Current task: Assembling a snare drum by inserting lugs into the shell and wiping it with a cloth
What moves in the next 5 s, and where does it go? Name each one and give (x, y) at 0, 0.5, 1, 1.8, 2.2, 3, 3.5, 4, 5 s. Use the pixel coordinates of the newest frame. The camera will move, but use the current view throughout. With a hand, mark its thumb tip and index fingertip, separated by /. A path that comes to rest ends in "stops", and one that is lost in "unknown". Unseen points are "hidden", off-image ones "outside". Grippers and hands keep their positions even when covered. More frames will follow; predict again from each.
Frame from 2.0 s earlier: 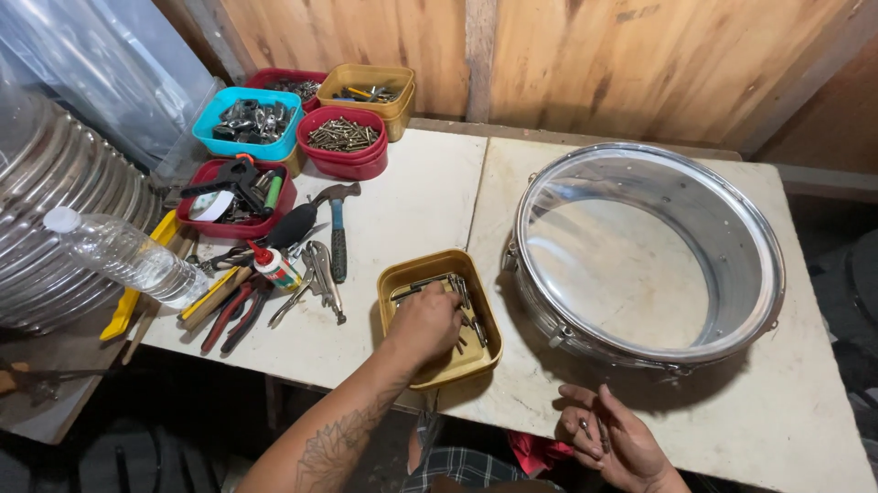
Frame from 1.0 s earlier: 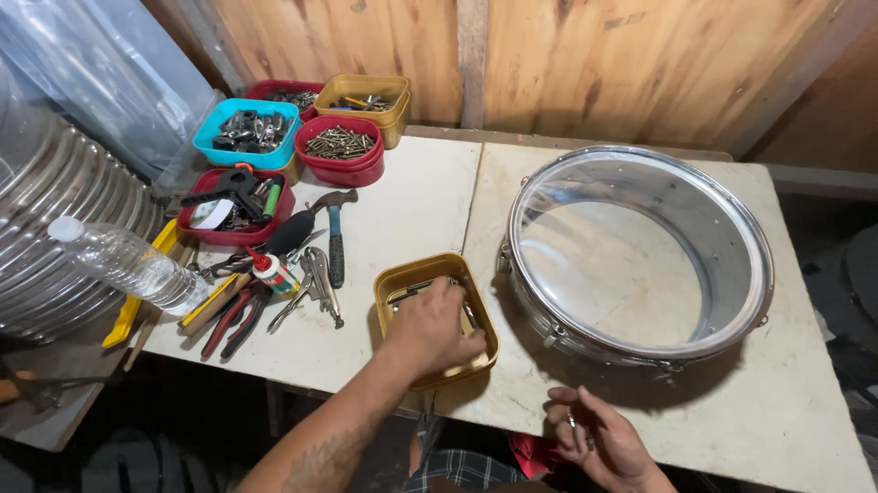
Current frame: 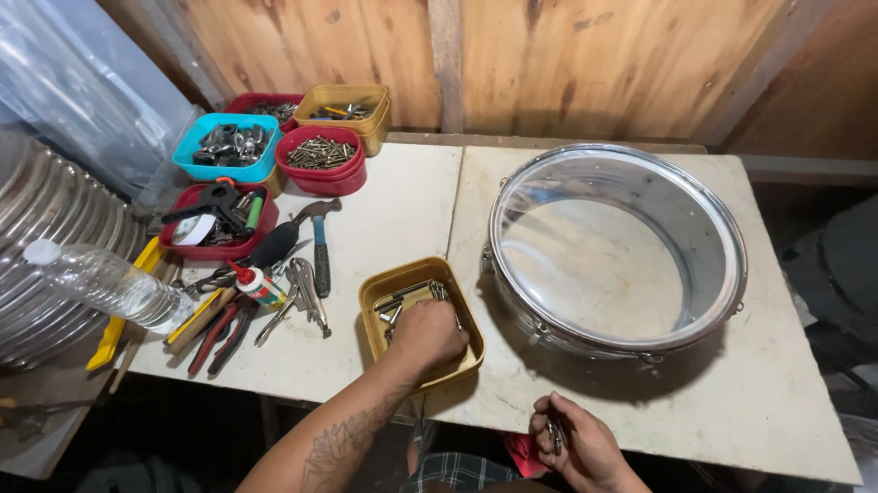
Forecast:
handful of metal tension rods: (556, 431) (567, 415) (565, 403) (593, 433) (627, 460) (641, 461) (669, 403) (661, 380) (663, 378)
left hand: (466, 338)/(445, 339) (433, 327)/(439, 334) (522, 375)/(531, 372) (597, 339)/(588, 338) (662, 352)/(653, 342) (660, 348)/(657, 347) (648, 333)/(652, 319) (505, 287)/(500, 277) (536, 371)/(537, 364)
right hand: (552, 393)/(539, 407) (591, 375)/(548, 378) (588, 363)/(542, 362) (584, 396)/(589, 421) (620, 423)/(628, 447) (637, 427)/(649, 455) (650, 386)/(646, 379) (642, 365)/(649, 358) (641, 361)/(652, 356)

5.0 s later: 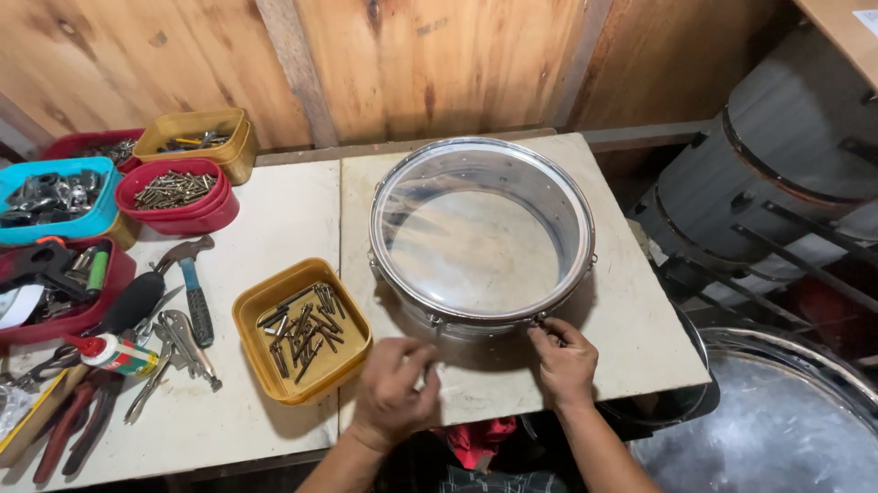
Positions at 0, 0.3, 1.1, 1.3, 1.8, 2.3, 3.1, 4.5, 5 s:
handful of metal tension rods: (554, 338) (551, 336) (572, 345) hidden hidden hidden hidden hidden hidden
right hand: (534, 328)/(542, 321) (529, 328)/(539, 322) (548, 331)/(552, 316) (540, 325)/(539, 313) (532, 320)/(554, 315) (542, 325)/(563, 313) (540, 322)/(565, 322) (540, 323)/(559, 320) (547, 315)/(565, 325)

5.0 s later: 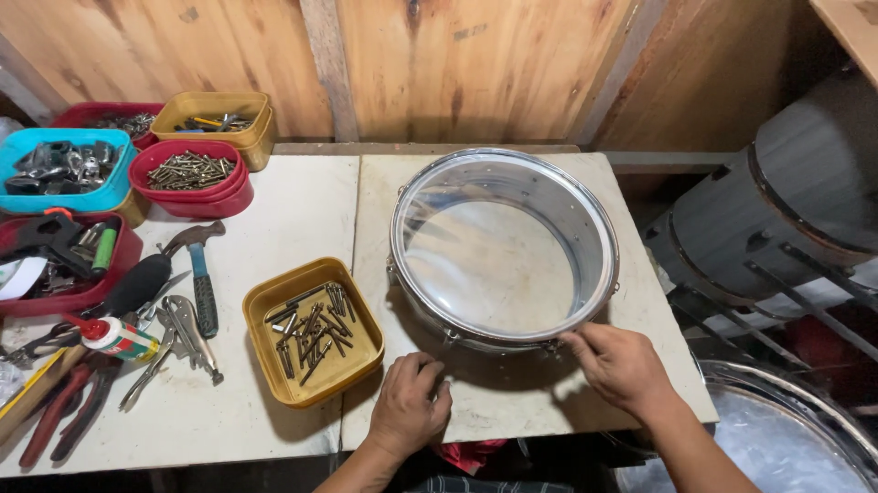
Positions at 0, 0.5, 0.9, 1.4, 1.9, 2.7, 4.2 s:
left hand: (443, 384)/(440, 365) (444, 383)/(439, 365) (450, 400)/(450, 382) (185, 300)/(180, 284) (321, 362)/(325, 358) (285, 321)/(287, 331) (309, 310)/(303, 297)
right hand: (567, 341)/(584, 353) (564, 350)/(555, 336) (569, 346)/(565, 338) (560, 343)/(568, 342) (566, 355)/(568, 338) (561, 345)/(568, 344) (560, 362)/(557, 367)

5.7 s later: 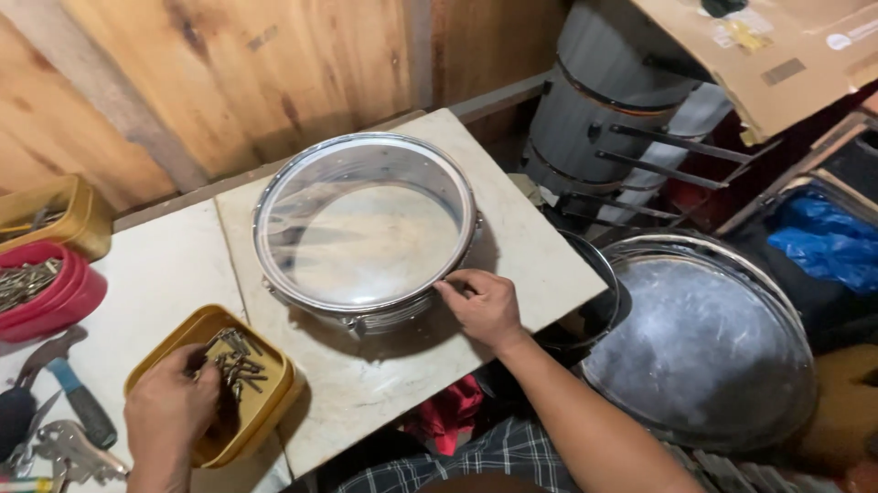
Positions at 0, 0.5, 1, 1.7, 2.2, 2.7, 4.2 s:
single metal tension rod: (209, 345) (208, 348) (206, 349) (203, 347) (197, 346) (187, 352) (190, 350)
left hand: (209, 364)/(203, 349) (207, 366)/(198, 350) (204, 365)/(196, 349) (203, 365)/(189, 349) stops

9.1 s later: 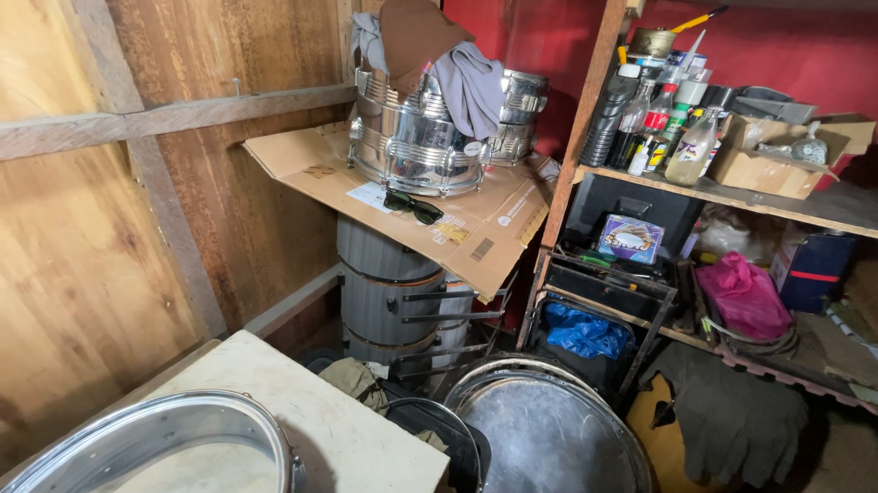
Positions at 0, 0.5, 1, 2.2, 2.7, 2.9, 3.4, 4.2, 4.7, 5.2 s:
chrome snare drum with clear head: (158, 463) (158, 463) (158, 463) (158, 463) (158, 463) (158, 463) outside outside outside outside

